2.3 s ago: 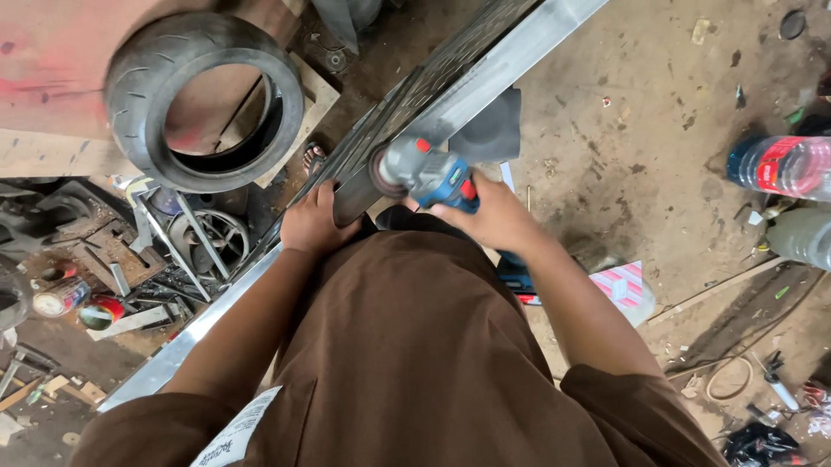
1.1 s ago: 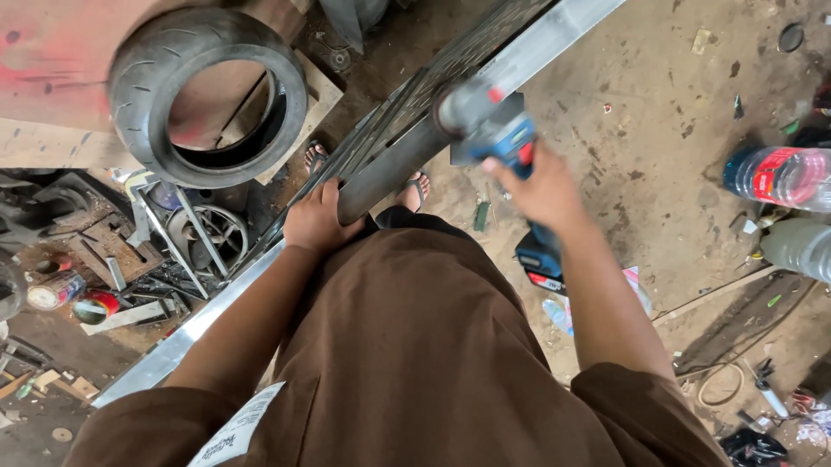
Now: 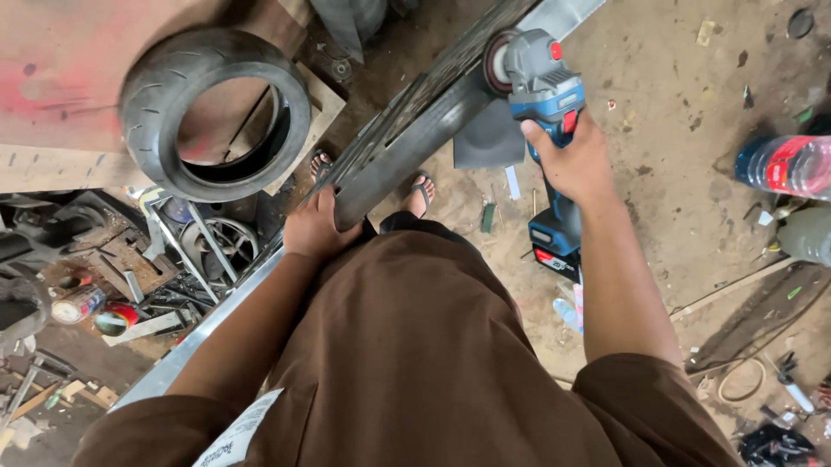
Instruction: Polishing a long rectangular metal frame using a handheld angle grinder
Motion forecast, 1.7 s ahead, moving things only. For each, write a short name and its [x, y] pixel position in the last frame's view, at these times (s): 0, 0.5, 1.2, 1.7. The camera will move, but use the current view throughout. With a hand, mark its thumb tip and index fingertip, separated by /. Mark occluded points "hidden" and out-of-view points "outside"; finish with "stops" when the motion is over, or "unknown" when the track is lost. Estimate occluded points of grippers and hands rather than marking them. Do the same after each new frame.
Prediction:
blue cordless angle grinder: [551, 123] [440, 200] [458, 174] [534, 128]
right hand: [525, 118]/[562, 119] [414, 219]/[444, 191] [430, 192]/[468, 180] [499, 136]/[540, 139]

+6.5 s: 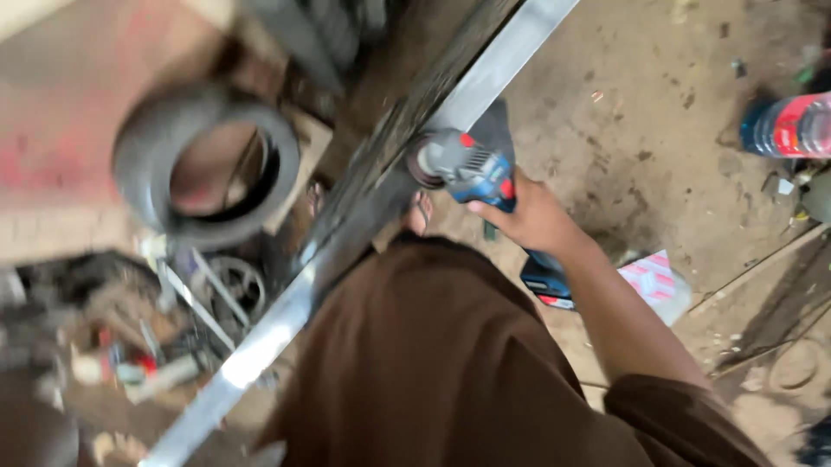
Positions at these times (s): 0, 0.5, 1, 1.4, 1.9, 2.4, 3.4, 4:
blue cordless angle grinder: [493, 191] [489, 175] [498, 182] [508, 160] [488, 189] [483, 193] [499, 165] [505, 160]
right hand: [466, 203]/[501, 194] [461, 192]/[500, 181] [472, 184]/[506, 180] [485, 152]/[513, 154] [459, 188]/[491, 196] [458, 200]/[494, 199] [466, 169]/[503, 172] [473, 165]/[506, 165]

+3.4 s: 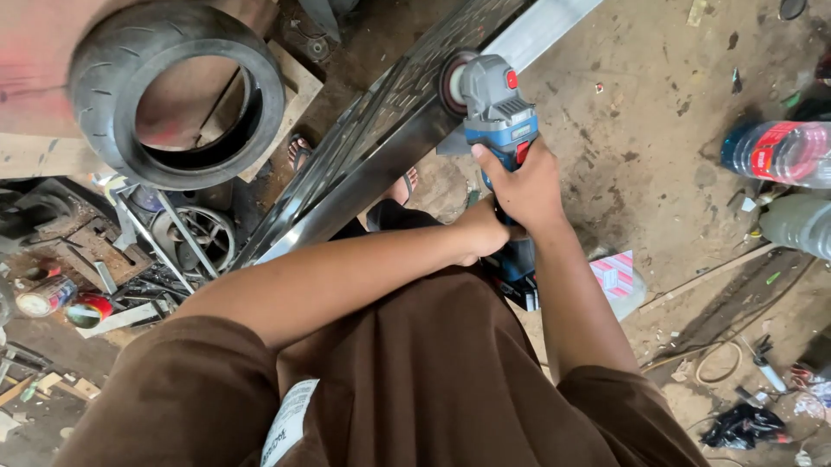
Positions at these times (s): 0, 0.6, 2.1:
blue cordless angle grinder: [506, 149] [513, 144] [510, 194]
left hand: [538, 235]/[512, 210] [533, 229]/[513, 206] [541, 272]/[527, 246]
right hand: [474, 149]/[509, 158] [481, 146]/[514, 151] [497, 182]/[491, 190]

